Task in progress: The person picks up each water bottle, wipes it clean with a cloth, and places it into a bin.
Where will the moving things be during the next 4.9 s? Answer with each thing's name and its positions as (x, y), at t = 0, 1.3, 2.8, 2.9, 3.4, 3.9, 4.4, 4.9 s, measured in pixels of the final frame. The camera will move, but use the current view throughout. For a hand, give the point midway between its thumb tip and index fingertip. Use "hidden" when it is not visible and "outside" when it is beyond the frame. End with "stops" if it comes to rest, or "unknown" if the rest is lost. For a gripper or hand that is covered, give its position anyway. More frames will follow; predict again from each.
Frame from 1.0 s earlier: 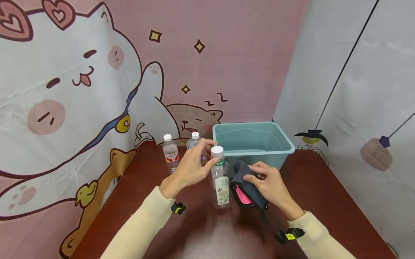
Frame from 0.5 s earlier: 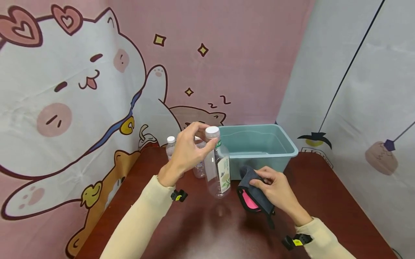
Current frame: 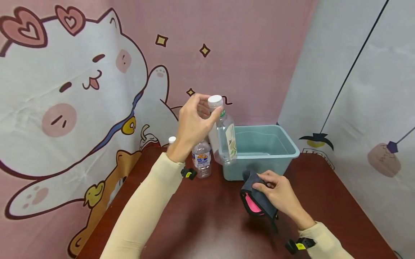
clear bottle with green and white label: (222, 133) (233, 128) (231, 139) stops
dark grey and pink cloth: (257, 196) (258, 198) (261, 198) (261, 198) (259, 200) (262, 201) stops
left hand: (222, 104) (239, 109) (234, 121) (233, 120) (231, 115) (217, 128) (209, 137) (209, 141)
right hand: (258, 181) (257, 184) (261, 184) (261, 185) (259, 186) (263, 188) stops

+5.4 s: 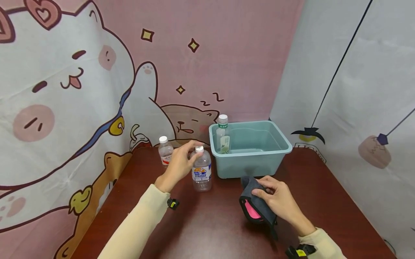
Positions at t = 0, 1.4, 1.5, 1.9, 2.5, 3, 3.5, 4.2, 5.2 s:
wide clear bottle with blue label: (202, 170) (214, 188) stops
dark grey and pink cloth: (256, 201) (229, 183) (228, 183) (228, 183) (235, 187) (238, 203) (236, 203) (239, 198) (231, 180)
left hand: (208, 149) (221, 170) stops
right hand: (256, 187) (229, 170) (228, 170) (227, 170) (233, 180) (234, 193) (234, 195) (234, 185) (228, 169)

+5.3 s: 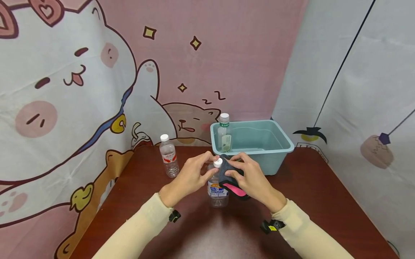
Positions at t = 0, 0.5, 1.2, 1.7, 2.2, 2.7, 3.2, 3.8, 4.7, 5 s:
dark grey and pink cloth: (233, 179) (236, 184) (239, 200) (237, 203) (238, 205) (239, 199) (239, 186) (231, 178) (239, 186) (239, 197)
right hand: (230, 168) (234, 172) (235, 190) (237, 199) (234, 193) (236, 188) (236, 174) (229, 167) (237, 176) (237, 186)

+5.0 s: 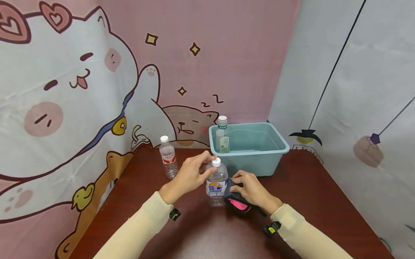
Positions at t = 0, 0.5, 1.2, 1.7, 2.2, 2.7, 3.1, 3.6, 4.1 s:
dark grey and pink cloth: (237, 196) (235, 203) (237, 203) (237, 196) (235, 185) (229, 178) (230, 178) (237, 175) (241, 172)
right hand: (234, 185) (236, 199) (233, 192) (232, 184) (232, 171) (226, 166) (227, 166) (236, 161) (241, 157)

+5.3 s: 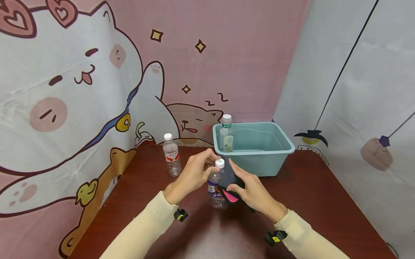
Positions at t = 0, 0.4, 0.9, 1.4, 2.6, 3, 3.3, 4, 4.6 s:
dark grey and pink cloth: (231, 183) (233, 188) (233, 201) (234, 202) (226, 184) (226, 186) (226, 185) (236, 202) (237, 208)
right hand: (232, 174) (232, 181) (230, 197) (230, 193) (229, 168) (230, 168) (229, 171) (234, 189) (234, 198)

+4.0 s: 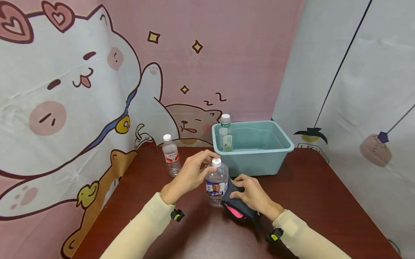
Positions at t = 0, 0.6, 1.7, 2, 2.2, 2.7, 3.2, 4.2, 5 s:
dark grey and pink cloth: (236, 201) (237, 207) (236, 190) (234, 184) (232, 182) (230, 181) (237, 190) (239, 208) (238, 199)
right hand: (234, 188) (233, 197) (235, 176) (233, 170) (230, 167) (229, 166) (235, 177) (233, 195) (234, 183)

